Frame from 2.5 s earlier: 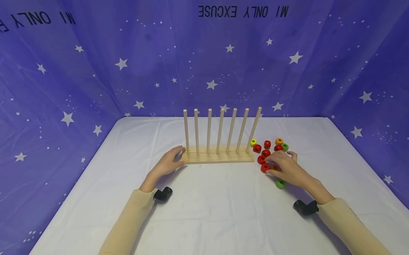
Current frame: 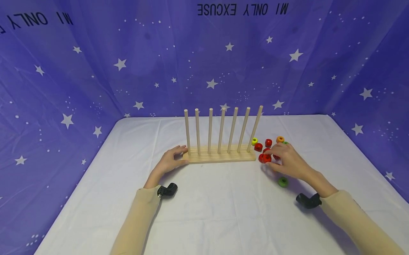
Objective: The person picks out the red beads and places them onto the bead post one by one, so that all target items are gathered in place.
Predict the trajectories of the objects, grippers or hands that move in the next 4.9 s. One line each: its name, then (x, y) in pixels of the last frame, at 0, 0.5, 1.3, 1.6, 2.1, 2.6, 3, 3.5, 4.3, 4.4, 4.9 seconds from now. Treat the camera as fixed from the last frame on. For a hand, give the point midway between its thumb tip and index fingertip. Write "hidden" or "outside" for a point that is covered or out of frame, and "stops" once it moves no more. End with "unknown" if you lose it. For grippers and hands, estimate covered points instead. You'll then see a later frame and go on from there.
red wooden bead: (267, 158) (267, 151) (268, 136) (268, 130) (268, 122) (268, 113) (267, 107) (264, 105) (261, 106) stops
right hand: (266, 161) (267, 153) (268, 139) (269, 133) (267, 124) (268, 115) (267, 109) (263, 106) (261, 107) stops

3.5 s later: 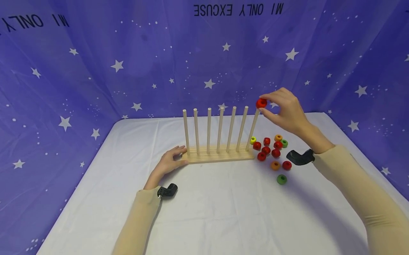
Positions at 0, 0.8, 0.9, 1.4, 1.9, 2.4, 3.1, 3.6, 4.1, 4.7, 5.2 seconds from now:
red wooden bead: (261, 103) (259, 105) (259, 105) (259, 107) (257, 111) (256, 117) (254, 124) (253, 128) (252, 133) (250, 139) (249, 143)
right hand: (260, 104) (258, 106) (258, 106) (258, 108) (257, 113) (255, 118) (254, 126) (252, 130) (251, 135) (250, 141) (248, 147)

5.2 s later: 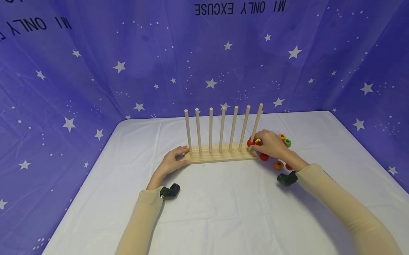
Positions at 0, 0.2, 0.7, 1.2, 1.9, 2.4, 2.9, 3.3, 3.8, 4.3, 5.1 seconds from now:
right hand: (251, 146) (250, 147) (250, 149) (250, 150) (252, 149) (259, 150) (264, 153) (265, 155) (264, 157) (264, 157) (265, 153)

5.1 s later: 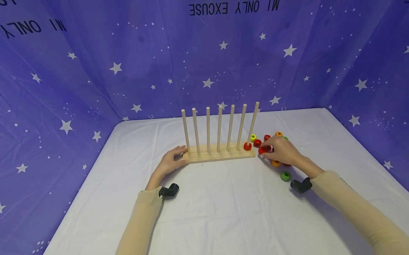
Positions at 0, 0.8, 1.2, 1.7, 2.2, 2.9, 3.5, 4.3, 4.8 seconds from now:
red wooden bead: (262, 150) (263, 140) (264, 136) (266, 130) (267, 121) (267, 112) (265, 107) (262, 103) (259, 101)
right hand: (262, 151) (263, 142) (264, 137) (266, 131) (267, 123) (266, 114) (264, 108) (261, 103) (258, 103)

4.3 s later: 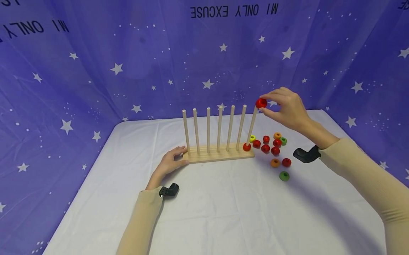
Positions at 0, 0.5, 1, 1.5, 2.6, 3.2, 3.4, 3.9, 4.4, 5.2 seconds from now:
red wooden bead: (261, 103) (258, 102) (258, 103) (257, 105) (256, 107) (255, 112) (254, 115) (253, 122) (251, 126) (250, 133)
right hand: (261, 104) (258, 104) (257, 104) (256, 105) (254, 107) (253, 113) (253, 116) (252, 123) (250, 128) (249, 136)

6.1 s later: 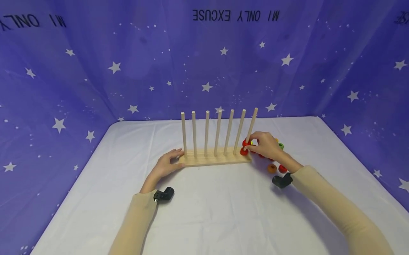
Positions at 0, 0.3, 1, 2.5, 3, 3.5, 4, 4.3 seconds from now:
right hand: (246, 146) (245, 147) (245, 149) (260, 150) (260, 153) (261, 154) stops

